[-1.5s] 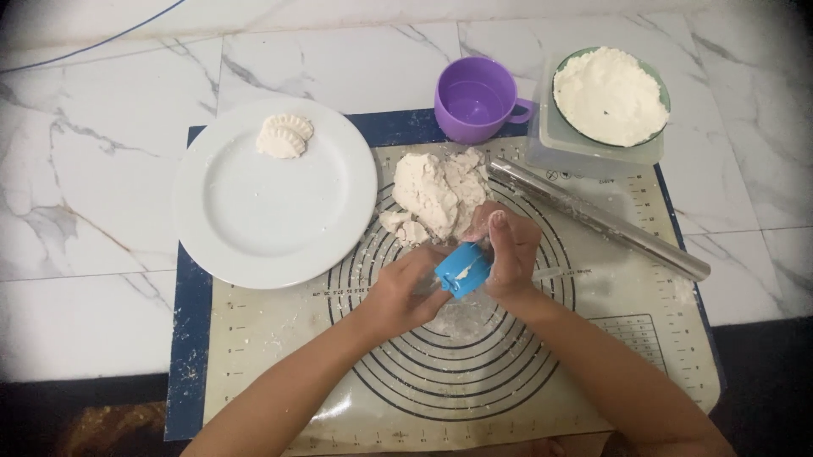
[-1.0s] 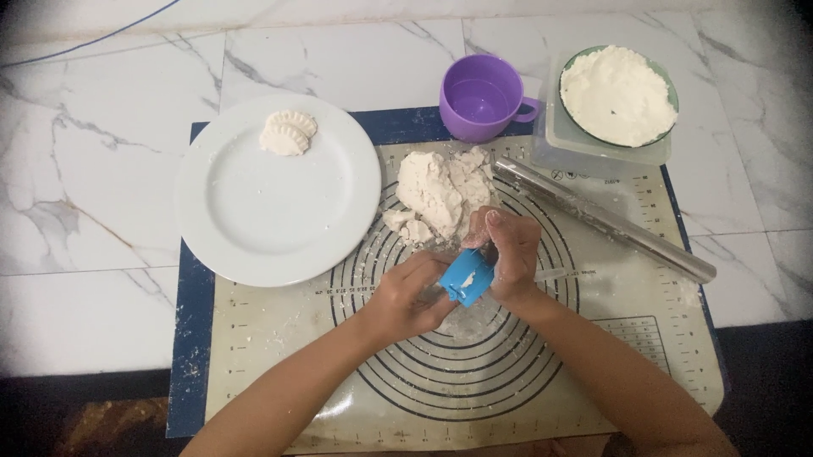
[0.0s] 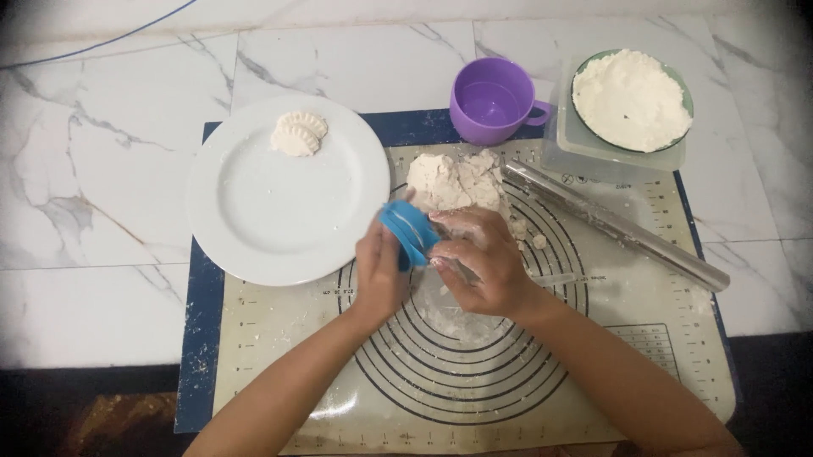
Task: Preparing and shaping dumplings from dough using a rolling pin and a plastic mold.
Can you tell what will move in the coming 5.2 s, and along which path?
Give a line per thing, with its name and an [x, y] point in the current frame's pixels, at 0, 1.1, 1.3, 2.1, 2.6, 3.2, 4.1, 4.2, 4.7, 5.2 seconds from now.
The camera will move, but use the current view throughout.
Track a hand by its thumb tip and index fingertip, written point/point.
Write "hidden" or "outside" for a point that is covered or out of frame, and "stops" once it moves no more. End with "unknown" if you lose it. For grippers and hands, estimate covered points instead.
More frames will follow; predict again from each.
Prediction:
blue plastic dumpling mold: [409, 234] [410, 226] [409, 227] [427, 212] [434, 212] [444, 222] [434, 215] stops
crimped dough dumpling: hidden hidden hidden hidden [432, 216] [428, 233] [428, 245] [428, 246] stops
left hand: [385, 225]/[419, 202] [386, 215]/[406, 186] [388, 216]/[412, 185] [430, 227]/[431, 210] [432, 228]/[434, 217] [397, 211]/[432, 206] [397, 231]/[417, 236] stops
right hand: [435, 260]/[429, 250] [440, 241]/[448, 224] [437, 240]/[448, 213] [455, 228]/[460, 221] [466, 219]/[475, 220] [484, 204]/[490, 191] [421, 265]/[439, 228] [422, 263]/[442, 227] [417, 266]/[437, 227] [417, 264]/[434, 229]

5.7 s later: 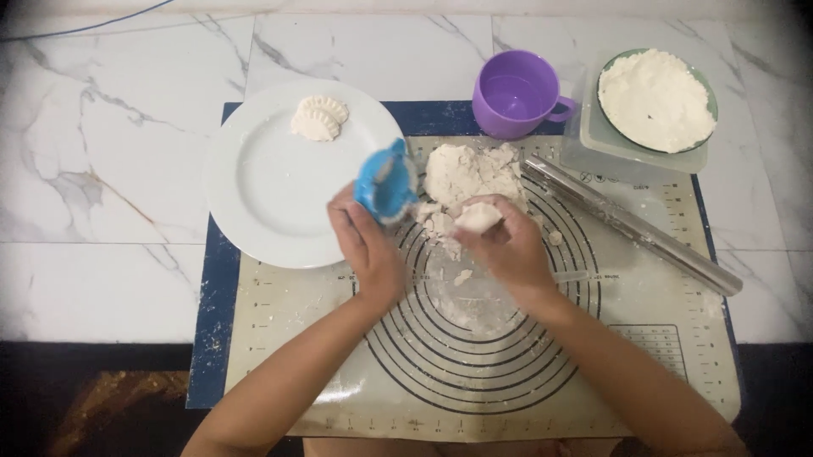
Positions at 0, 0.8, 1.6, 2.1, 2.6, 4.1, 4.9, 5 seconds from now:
blue plastic dumpling mold: [385, 182] [227, 150] [420, 248] [429, 239] [408, 237] [419, 242] [419, 254] [417, 258]
crimped dough dumpling: [478, 218] [318, 130] [311, 141] stops
clear plastic spatula: hidden hidden [486, 323] [513, 257] [451, 236] [449, 227] [461, 242] [461, 242]
left hand: [346, 206]/[369, 193] [206, 186]/[208, 180] [412, 233]/[436, 222] [403, 219]/[428, 209] [379, 233]/[403, 190] [417, 230]/[439, 211] [434, 268]/[444, 225] [432, 272]/[445, 227]
right hand: [450, 231]/[464, 208] [318, 134]/[328, 121] [496, 303]/[499, 290] [522, 259]/[514, 241] [477, 251]/[475, 223] [483, 234]/[464, 211] [473, 247]/[469, 241] [471, 249]/[469, 241]

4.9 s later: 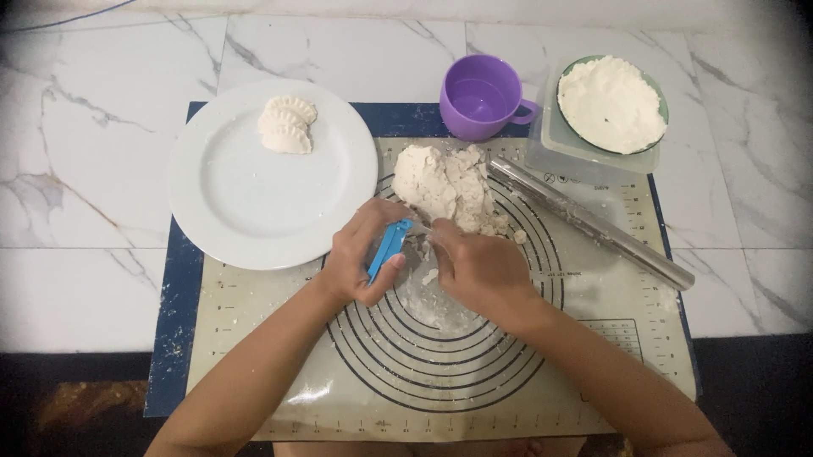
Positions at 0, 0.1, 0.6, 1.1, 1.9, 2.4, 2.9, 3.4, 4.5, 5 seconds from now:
blue plastic dumpling mold: [389, 248] [387, 251] [385, 253] [386, 254] [364, 220] [386, 233] [392, 235] [404, 244] [409, 256] [407, 246]
clear plastic spatula: [424, 232] [422, 233] [429, 245] [427, 252] [405, 257] [430, 227] [433, 221] [433, 228] [430, 242] [435, 229]
left hand: [403, 260]/[413, 219] [401, 265]/[414, 222] [392, 264]/[409, 228] [396, 272]/[412, 232] [362, 227]/[372, 189] [371, 227]/[391, 185] [362, 219]/[410, 195] [380, 221]/[427, 198] [411, 226]/[445, 222] [404, 222]/[440, 209]
right hand: [444, 243]/[441, 237] [442, 245]/[441, 237] [432, 250]/[435, 262] [431, 254]/[442, 281] [424, 265]/[409, 258] [439, 235]/[444, 221] [443, 229]/[450, 221] [440, 234]/[450, 230] [429, 250]/[443, 235] [436, 241]/[454, 221]

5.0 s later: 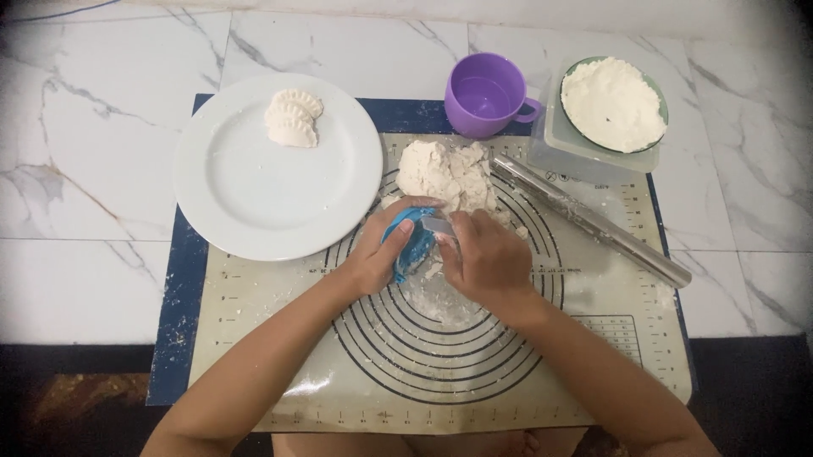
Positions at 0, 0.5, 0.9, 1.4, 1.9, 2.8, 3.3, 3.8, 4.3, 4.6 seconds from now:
blue plastic dumpling mold: [412, 242] [411, 243] [411, 245] [413, 245] [414, 250] [415, 262] [418, 260] [414, 265] [415, 265] [404, 251]
clear plastic spatula: [438, 226] [437, 225] [441, 230] [433, 231] [430, 238] [474, 247] [474, 253] [468, 268] [471, 267] [475, 254]
left hand: [410, 218]/[444, 206] [406, 217]/[443, 208] [411, 223]/[436, 211] [399, 211]/[446, 209] [398, 205]/[446, 233] [413, 216]/[440, 227] [396, 243]/[449, 237] [383, 242]/[441, 231] [381, 260]/[444, 227] [363, 248]/[433, 217]
right hand: [439, 238]/[457, 218] [439, 240]/[458, 218] [448, 238]/[460, 228] [440, 235]/[451, 234] [434, 241]/[449, 238] [422, 270]/[445, 239] [421, 287]/[436, 251] [415, 290]/[433, 259] [419, 283]/[434, 263] [436, 254]/[451, 248]

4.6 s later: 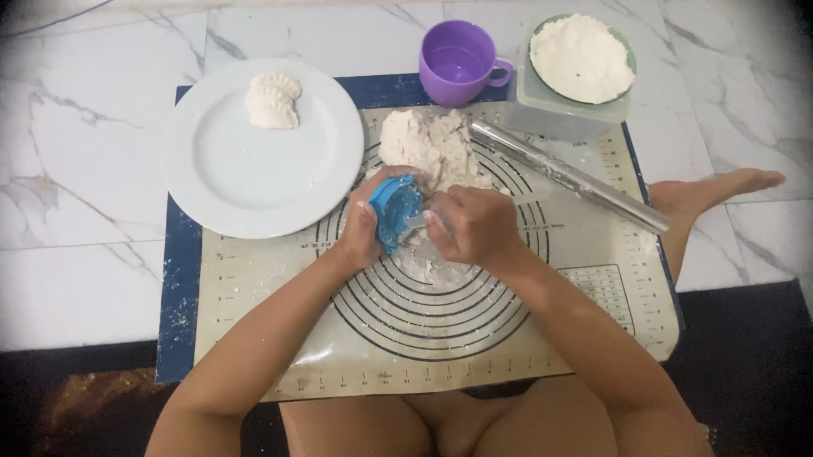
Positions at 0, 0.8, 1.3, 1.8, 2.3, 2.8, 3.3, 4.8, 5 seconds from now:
blue plastic dumpling mold: [396, 211] [386, 208] [378, 211] [383, 207] [381, 205] [376, 198] [373, 201] [386, 204] [387, 205]
clear plastic spatula: [466, 215] [462, 220] [460, 228] [463, 239] [461, 236] [431, 198] [461, 229] stops
left hand: [356, 206]/[423, 181] [359, 217]/[403, 176] [378, 214]/[393, 177] [378, 209]/[402, 176] [376, 204]/[396, 172] [343, 189]/[389, 154] [359, 198]/[393, 156] [371, 182]/[401, 170] [375, 182]/[402, 171]
right hand: [429, 217]/[444, 212] [415, 235]/[425, 220] [409, 234]/[422, 212] [412, 226]/[432, 215] [406, 225]/[430, 216] [434, 201]/[451, 195] [401, 234]/[421, 214] [402, 222]/[429, 214] [404, 218]/[433, 208]

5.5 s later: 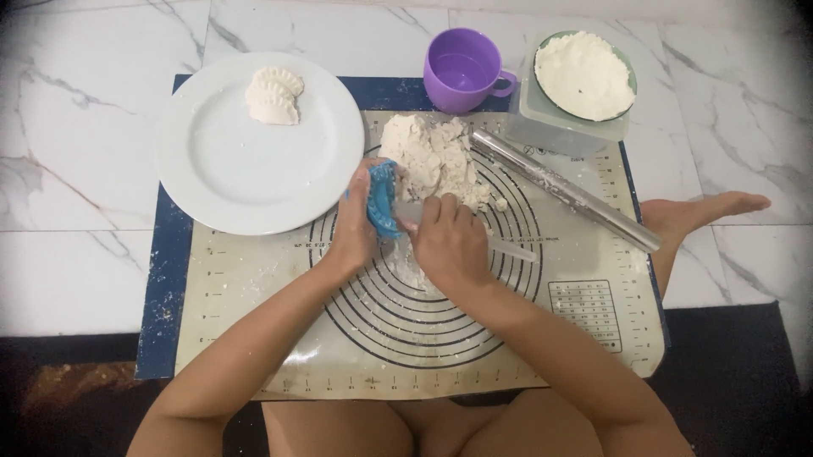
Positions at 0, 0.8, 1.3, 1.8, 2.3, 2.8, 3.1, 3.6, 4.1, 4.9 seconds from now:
blue plastic dumpling mold: [382, 199] [376, 199] [369, 195] [396, 207] [385, 196] [382, 198] [375, 183] [386, 187] [387, 201] [415, 219]
clear plastic spatula: [461, 232] [453, 232] [451, 232] [465, 239] [466, 239] [467, 231] [441, 193] [440, 176] [426, 208] [428, 197]
left hand: [356, 167]/[399, 169] [359, 172]/[395, 165] [335, 169]/[387, 164] [371, 178]/[399, 173] [364, 168]/[400, 179] [358, 164]/[381, 166] [331, 143]/[389, 157] [360, 160]/[388, 184] [349, 174]/[399, 181] [421, 202]/[424, 185]
right hand: [405, 215]/[434, 207] [398, 232]/[419, 214] [401, 232]/[418, 214] [410, 233]/[425, 214] [404, 221]/[435, 210] [415, 211]/[443, 200] [419, 200]/[453, 183] [437, 193]/[434, 161] [428, 214]/[434, 196] [442, 212]/[447, 199]

